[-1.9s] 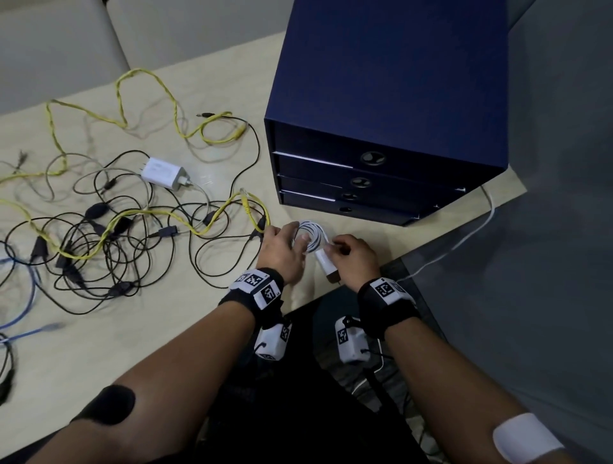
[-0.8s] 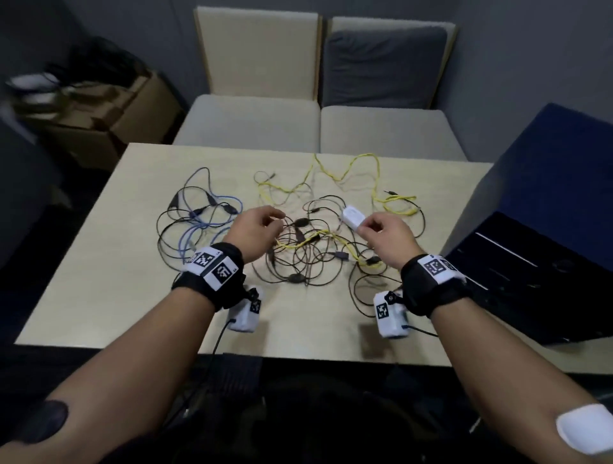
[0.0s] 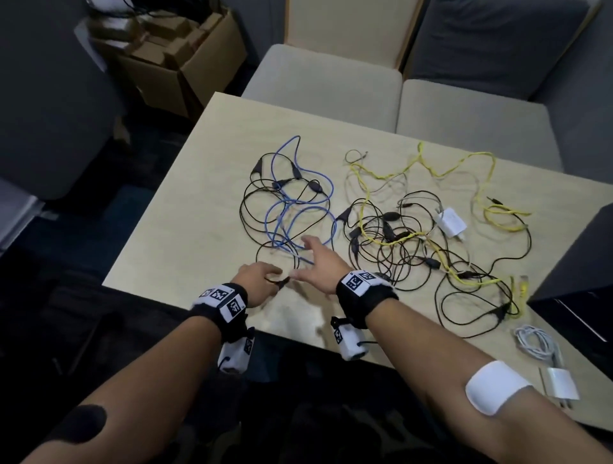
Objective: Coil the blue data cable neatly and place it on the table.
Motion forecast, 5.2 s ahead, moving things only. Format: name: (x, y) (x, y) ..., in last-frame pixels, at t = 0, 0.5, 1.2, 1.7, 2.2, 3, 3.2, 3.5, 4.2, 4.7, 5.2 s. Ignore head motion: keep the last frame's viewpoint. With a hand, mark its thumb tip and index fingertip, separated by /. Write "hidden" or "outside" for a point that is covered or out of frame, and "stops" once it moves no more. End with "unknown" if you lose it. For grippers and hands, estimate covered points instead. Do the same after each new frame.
blue data cable: (297, 209) (298, 199) (397, 112) (491, 119) (589, 139) (503, 177) (544, 162) (566, 162) (558, 176) (444, 235) (467, 216)
left hand: (277, 288)/(280, 272) (292, 235)/(275, 216) (338, 184)/(332, 151) (426, 137)/(444, 156) (384, 140)/(398, 158) (531, 186)/(530, 206) (499, 189)/(495, 215) (490, 209)/(495, 235) (569, 215)/outside (493, 158)/(494, 130) (459, 170)/(475, 144)
right hand: (289, 272)/(300, 238) (313, 203)/(312, 208) (468, 125)/(454, 132) outside outside (550, 190)/(542, 196) outside outside (604, 192)/(579, 214) (482, 258)/(488, 277) (546, 233)/(543, 245)

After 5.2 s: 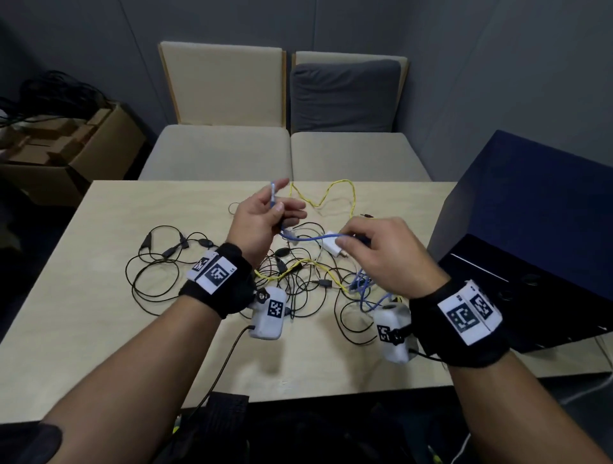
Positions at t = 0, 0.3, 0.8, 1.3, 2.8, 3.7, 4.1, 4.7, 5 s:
blue data cable: (321, 236) (340, 208) (328, 194) (302, 208) (314, 204) (334, 190) (327, 202) (323, 210) (315, 200)
left hand: (280, 204)/(286, 182) (317, 227)/(333, 233) (311, 202)/(340, 197) (289, 171)/(298, 151) (292, 195)/(303, 213) (310, 187)/(325, 199) (310, 186)/(326, 201) (306, 185)/(330, 200) (303, 179)/(327, 175)
right hand: (336, 237)/(340, 247) (350, 192)/(359, 200) (350, 196)/(351, 217) (336, 254)/(341, 271) (360, 197)/(390, 220) (370, 193)/(399, 167) (351, 185)/(334, 195) (361, 183)/(364, 198) (361, 194)/(360, 211)

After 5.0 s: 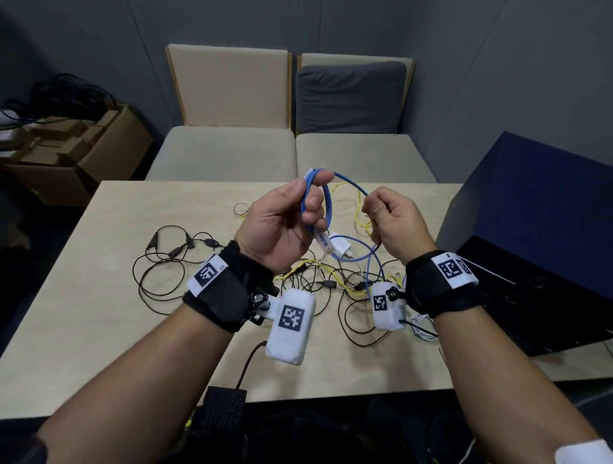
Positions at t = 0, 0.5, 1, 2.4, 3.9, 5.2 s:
blue data cable: (321, 201) (256, 157) (249, 178) (295, 186) (329, 216) (262, 162)
left hand: (309, 180)/(334, 176) (236, 131)/(253, 115) (250, 173)/(238, 157) (299, 177)/(305, 160) (330, 219)/(349, 219) (275, 173)/(272, 145)
right hand: (366, 195)/(365, 212) (347, 256)/(354, 275) (333, 264)/(356, 280) (331, 253)/(335, 263) (364, 164)/(376, 184) (319, 267)/(315, 266)

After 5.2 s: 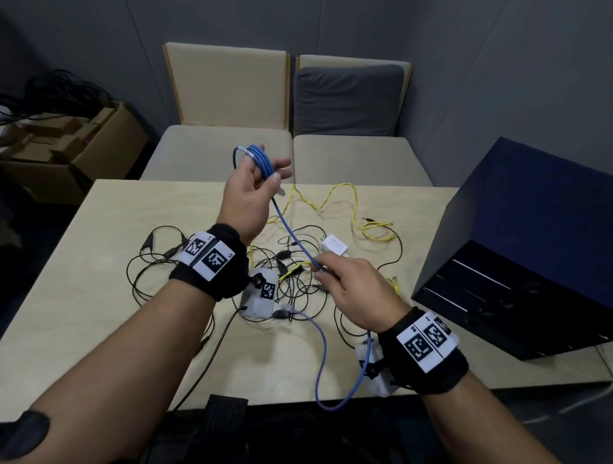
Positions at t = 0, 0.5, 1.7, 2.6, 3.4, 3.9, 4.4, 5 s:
blue data cable: (261, 165) (322, 234) (279, 212) (256, 179) (314, 217) (299, 195) (296, 215) (319, 229)
left hand: (274, 175)/(270, 147) (323, 221)/(318, 256) (269, 184)/(270, 201) (262, 183)/(259, 167) (320, 224)/(322, 240) unknown
right hand: (316, 270)/(312, 269) (356, 214)/(354, 212) (388, 228)/(387, 226) (302, 285)/(293, 273) (335, 229)/(324, 223) (284, 258)/(293, 189) (320, 211)/(321, 189) (366, 203)/(382, 221)

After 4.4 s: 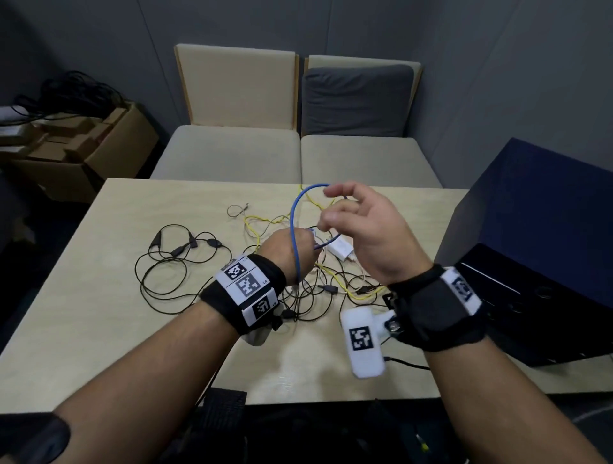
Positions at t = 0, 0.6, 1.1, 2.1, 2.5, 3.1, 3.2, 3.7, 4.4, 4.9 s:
blue data cable: (302, 215) (325, 230) (306, 222) (331, 256) (327, 243) (328, 254) (326, 247) (304, 224) (314, 255) (319, 260)
left hand: (317, 243)/(307, 248) (318, 240)/(303, 256) (291, 197)/(302, 209) (331, 229)/(329, 239) (322, 226)/(325, 211) (319, 228)/(331, 219) (317, 230)/(328, 215) (286, 209)/(293, 193) (318, 232)/(330, 242) (315, 227)/(325, 217)
right hand: (325, 211)/(327, 189) (373, 204)/(389, 222) (381, 242)/(378, 228) (335, 233)/(323, 224) (339, 225)/(335, 230) (338, 231)/(331, 229) (350, 233)/(333, 224) (315, 293)/(314, 285) (321, 265)/(311, 261) (334, 251)/(327, 253)

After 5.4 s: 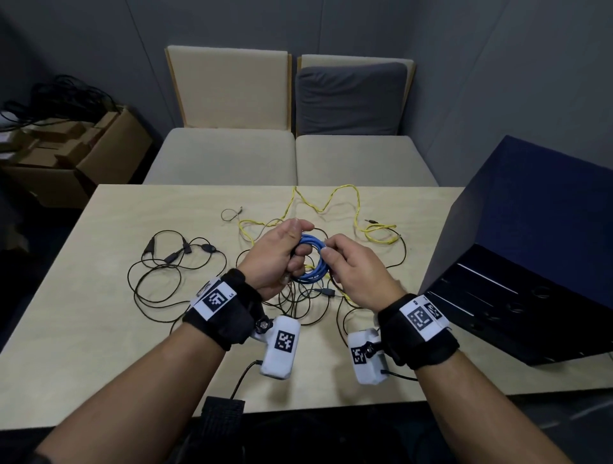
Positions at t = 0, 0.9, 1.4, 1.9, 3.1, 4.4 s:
blue data cable: (310, 259) (310, 246) (323, 252) (313, 242) (331, 270) (328, 278)
left hand: (297, 219)/(312, 229) (294, 215)/(296, 236) (308, 223)/(311, 244) (291, 217)/(305, 220) (331, 252)/(334, 264) (331, 224)/(342, 239)
right hand: (322, 249)/(321, 255) (328, 274)/(326, 281) (346, 239)/(343, 246) (352, 235)/(342, 246) (332, 254)/(335, 260) (330, 261)/(331, 257)

